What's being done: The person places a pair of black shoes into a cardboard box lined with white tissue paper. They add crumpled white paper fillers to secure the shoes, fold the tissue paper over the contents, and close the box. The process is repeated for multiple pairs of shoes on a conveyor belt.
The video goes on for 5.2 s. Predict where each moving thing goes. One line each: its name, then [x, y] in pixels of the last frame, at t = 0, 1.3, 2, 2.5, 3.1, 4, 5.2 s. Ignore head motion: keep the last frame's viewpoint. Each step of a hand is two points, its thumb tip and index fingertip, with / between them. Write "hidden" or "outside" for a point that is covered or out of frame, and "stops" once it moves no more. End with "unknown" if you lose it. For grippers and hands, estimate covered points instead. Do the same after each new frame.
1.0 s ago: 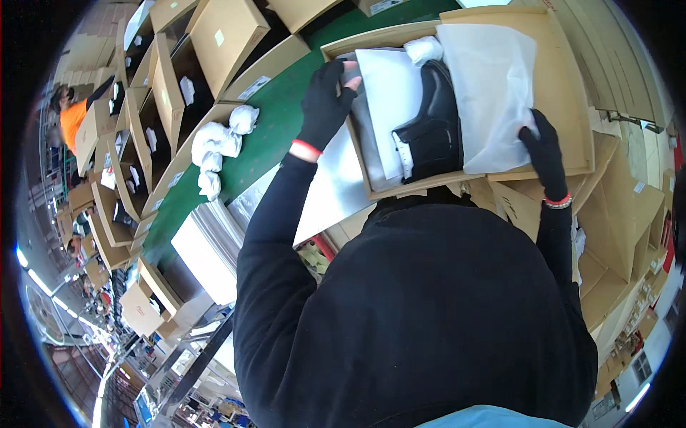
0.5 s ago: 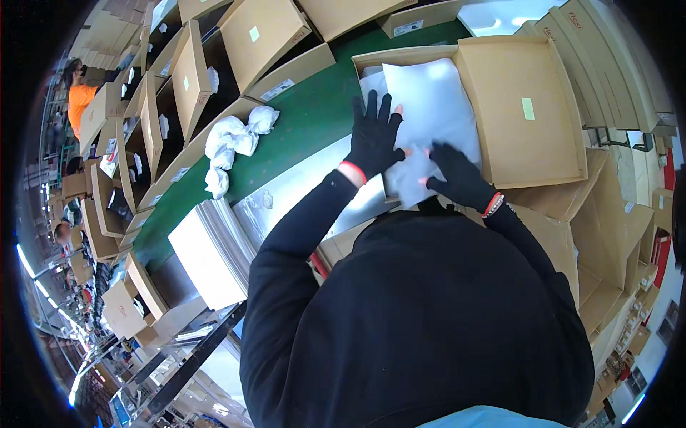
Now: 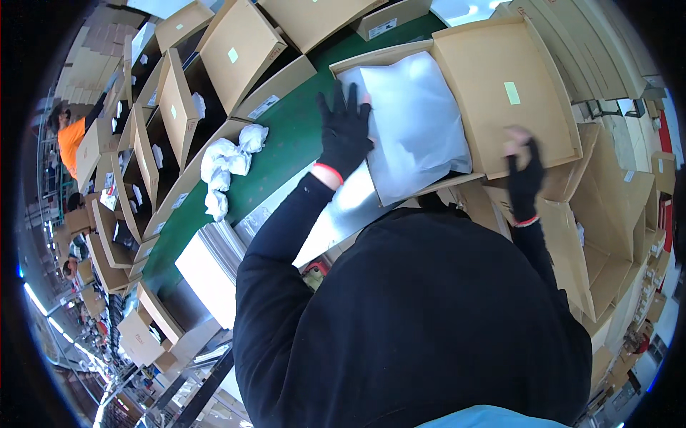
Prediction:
cardboard flexi shoe box: [456, 109] [414, 119] [417, 134] [552, 25] hidden hidden hidden
left hand: [374, 148]/[369, 102] [338, 142]/[349, 139] [333, 144]/[335, 139] [399, 26]/outside unknown
right hand: [505, 150]/[516, 139] [401, 183]/[405, 145] [463, 178]/[448, 172] [622, 125]/[601, 92] unknown

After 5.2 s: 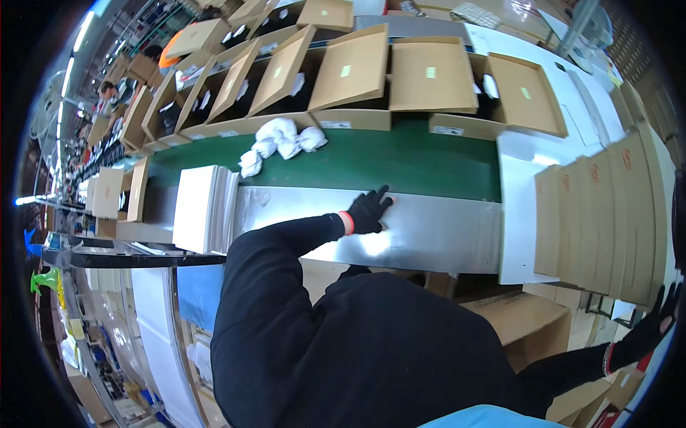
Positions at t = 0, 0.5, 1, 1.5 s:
open cardboard box with black shoes: [437, 83] [437, 83] [444, 83] [414, 147]
pile of crumpled white paper fillers: [279, 142] [279, 142] [239, 131] [238, 133]
left hand: [381, 230]/[394, 197] [339, 150]/[345, 140] [266, 146]/[264, 128] [320, 170]/[313, 148]

